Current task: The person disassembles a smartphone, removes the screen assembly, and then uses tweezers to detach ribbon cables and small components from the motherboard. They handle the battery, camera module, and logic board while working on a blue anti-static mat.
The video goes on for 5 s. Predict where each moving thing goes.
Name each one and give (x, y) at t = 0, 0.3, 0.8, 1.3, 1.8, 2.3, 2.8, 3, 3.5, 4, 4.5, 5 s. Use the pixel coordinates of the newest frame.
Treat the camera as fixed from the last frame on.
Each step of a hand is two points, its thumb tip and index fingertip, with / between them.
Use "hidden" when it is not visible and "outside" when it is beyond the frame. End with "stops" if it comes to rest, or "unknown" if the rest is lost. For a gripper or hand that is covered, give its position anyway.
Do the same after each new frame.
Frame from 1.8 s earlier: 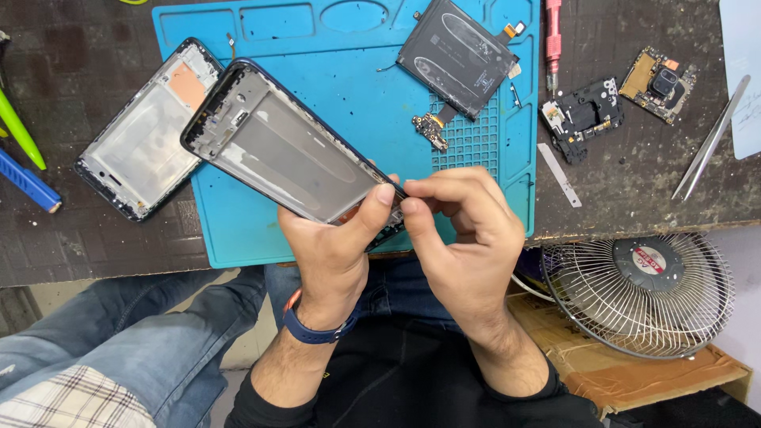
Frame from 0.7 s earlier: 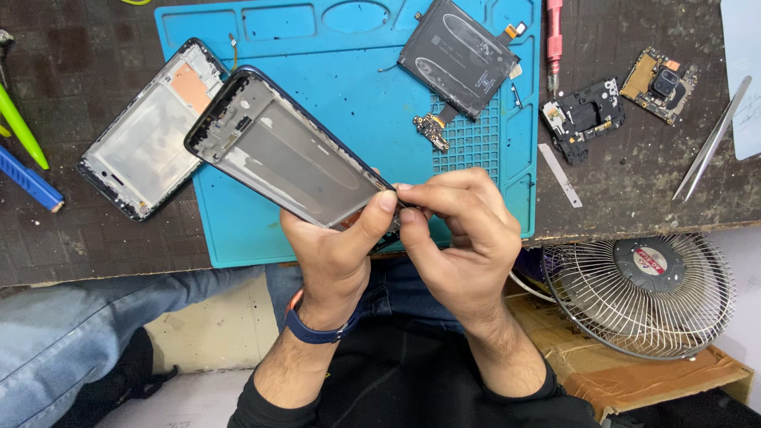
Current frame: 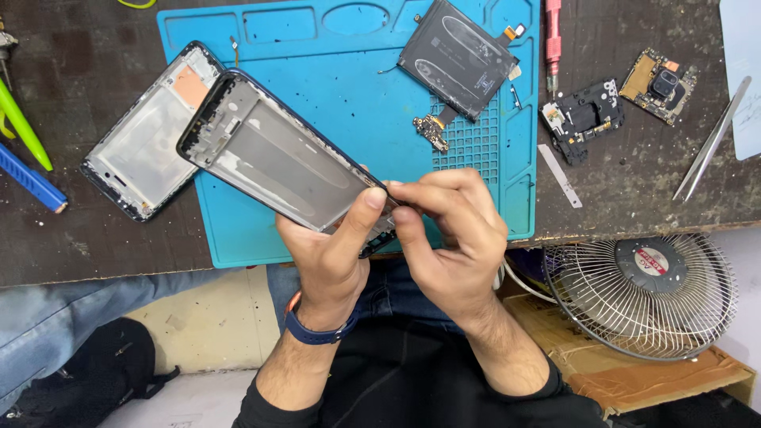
blue-edged phone frame: (285, 160) (284, 162) (284, 159) (281, 159) (285, 156) (291, 157) (290, 160) (289, 160) (298, 158) (300, 160) (331, 183) (381, 235)
left hand: (375, 193)/(357, 175) (375, 195)/(357, 172) (369, 192)/(359, 180) (371, 190)/(358, 176) (377, 190)/(363, 176) (377, 190)/(360, 175) (373, 192)/(350, 175) (374, 192)/(358, 176) (382, 196)/(367, 177) (381, 197)/(363, 176) (392, 227)/(371, 177) (205, 215)/(368, 200)
right hand: (399, 205)/(400, 185) (397, 198)/(400, 185) (395, 204)/(408, 194) (397, 200)/(407, 190) (401, 198)/(402, 181) (400, 201)/(403, 183) (402, 206)/(410, 191) (403, 204)/(412, 195) (406, 203)/(418, 178) (406, 206)/(411, 186) (441, 194)/(444, 181) (511, 177)/(488, 156)

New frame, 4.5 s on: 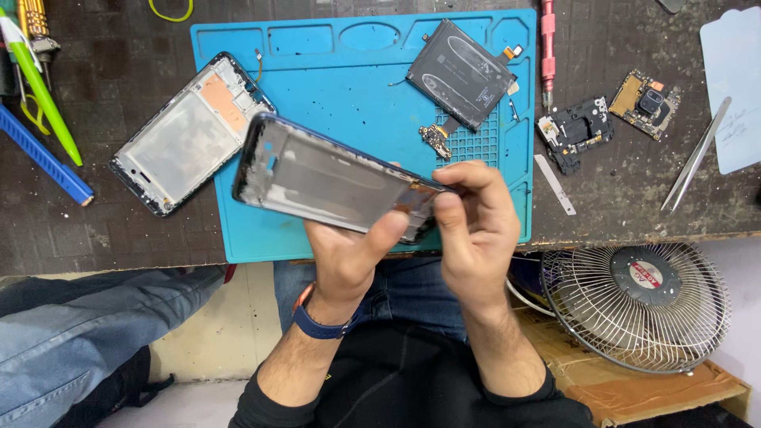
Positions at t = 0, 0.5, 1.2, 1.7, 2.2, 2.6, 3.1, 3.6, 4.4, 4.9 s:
blue-edged phone frame: (339, 181) (386, 222) (449, 299) (458, 239) (425, 202) (420, 196) stops
left hand: (395, 221)/(376, 177) (222, 206)/(375, 191) (431, 293)/(435, 168) (405, 218)/(377, 193) (407, 188)/(406, 168) (403, 177)/(393, 160) (401, 177)/(387, 163) stops
right hand: (440, 194)/(443, 182) (504, 166)/(484, 153) (431, 215)/(406, 203) (554, 245)/(493, 154) (451, 186)/(441, 160) (441, 181)/(421, 155) (419, 206)/(415, 158) (409, 234)/(410, 160) (404, 230)/(411, 149) (403, 228)/(409, 148)

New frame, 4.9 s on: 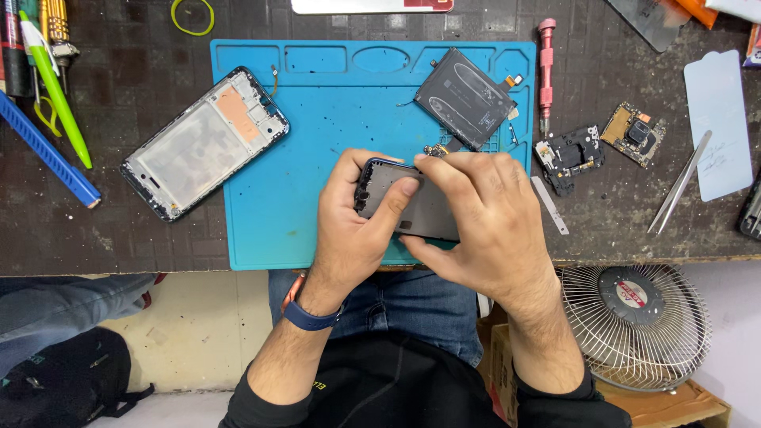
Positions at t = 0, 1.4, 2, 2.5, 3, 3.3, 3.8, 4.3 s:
left hand: (412, 184)/(396, 173) (404, 223)/(404, 157) (405, 223)/(403, 155) stops
right hand: (410, 236)/(422, 158) (428, 228)/(426, 153) (427, 228)/(420, 155) (428, 227)/(424, 155) (427, 224)/(426, 157) (426, 214)/(431, 153) (428, 225)/(431, 161) (425, 224)/(430, 161)

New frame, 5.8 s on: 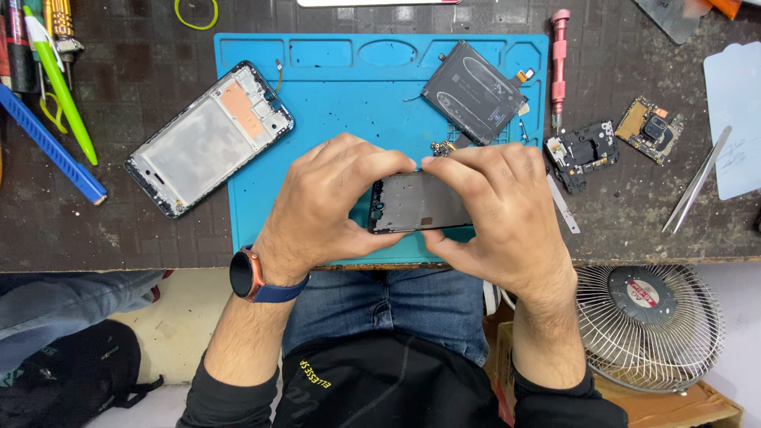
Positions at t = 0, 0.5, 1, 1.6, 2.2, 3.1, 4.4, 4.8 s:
blue-edged phone frame: (438, 202) (438, 203) (439, 200) (436, 200) (430, 205) (460, 183) (452, 187) (450, 185)
left hand: (415, 229)/(408, 165) (414, 233)/(407, 165) (410, 232)/(405, 158) (414, 230)/(408, 161) (399, 211)/(391, 197) (401, 223)/(394, 212) (404, 224)/(393, 210) (406, 223)/(414, 206)
right hand: (430, 223)/(431, 161) (429, 232)/(429, 163) (429, 224)/(432, 157) (436, 218)/(431, 167) (415, 214)/(441, 191) (432, 211)/(435, 212) (427, 212)/(439, 215) (429, 213)/(441, 204)

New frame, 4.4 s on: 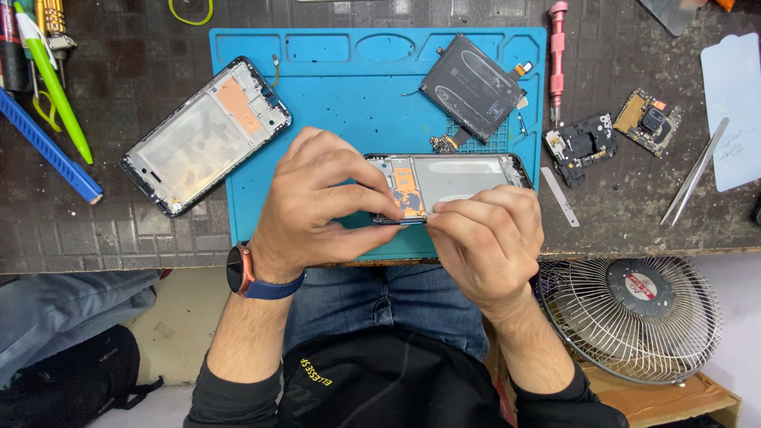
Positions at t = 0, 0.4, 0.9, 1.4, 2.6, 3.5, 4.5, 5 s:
blue-edged phone frame: (449, 185) (447, 184) (439, 182) (424, 194) (382, 215) (411, 198) outside outside
left hand: (400, 224)/(389, 211) (403, 223)/(410, 206) (405, 214)/(403, 195) (401, 200)/(399, 184) (394, 208)/(394, 186) (395, 204)/(393, 185) (380, 204)/(361, 180) (384, 202)/(373, 190)
right hand: (424, 211)/(436, 215) (426, 212)/(438, 203) (421, 206)/(422, 195) (421, 213)/(409, 193) (422, 195)/(404, 191) (421, 209)/(403, 196) (627, 26)/(633, 12) unknown

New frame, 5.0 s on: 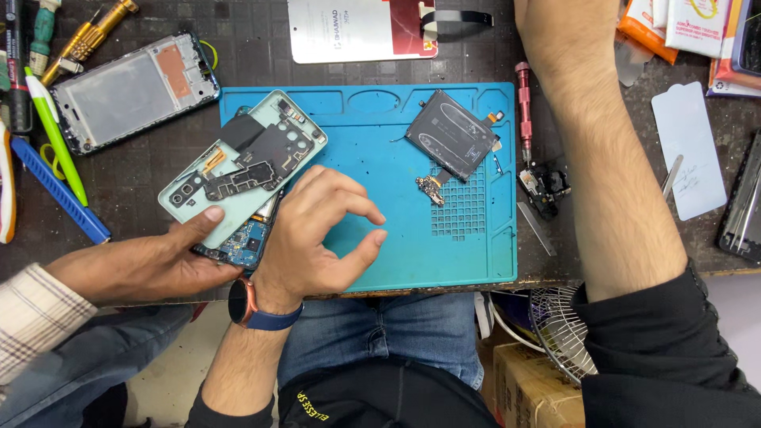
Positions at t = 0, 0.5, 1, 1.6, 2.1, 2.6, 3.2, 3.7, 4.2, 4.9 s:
blue-edged phone frame: (542, 41) (524, 27) stops
black phone battery: (452, 136) (452, 136) (449, 131) (565, 14) stops
charging board with ribbon cable: (433, 187) (433, 187) (433, 187) (433, 187) (433, 187) (431, 184) (428, 190) (452, 144) hidden hidden
small square phone component: (499, 115) (499, 115) (499, 115) (499, 115) (499, 115) (499, 115) (499, 115) (499, 115) (499, 115) (510, 91)

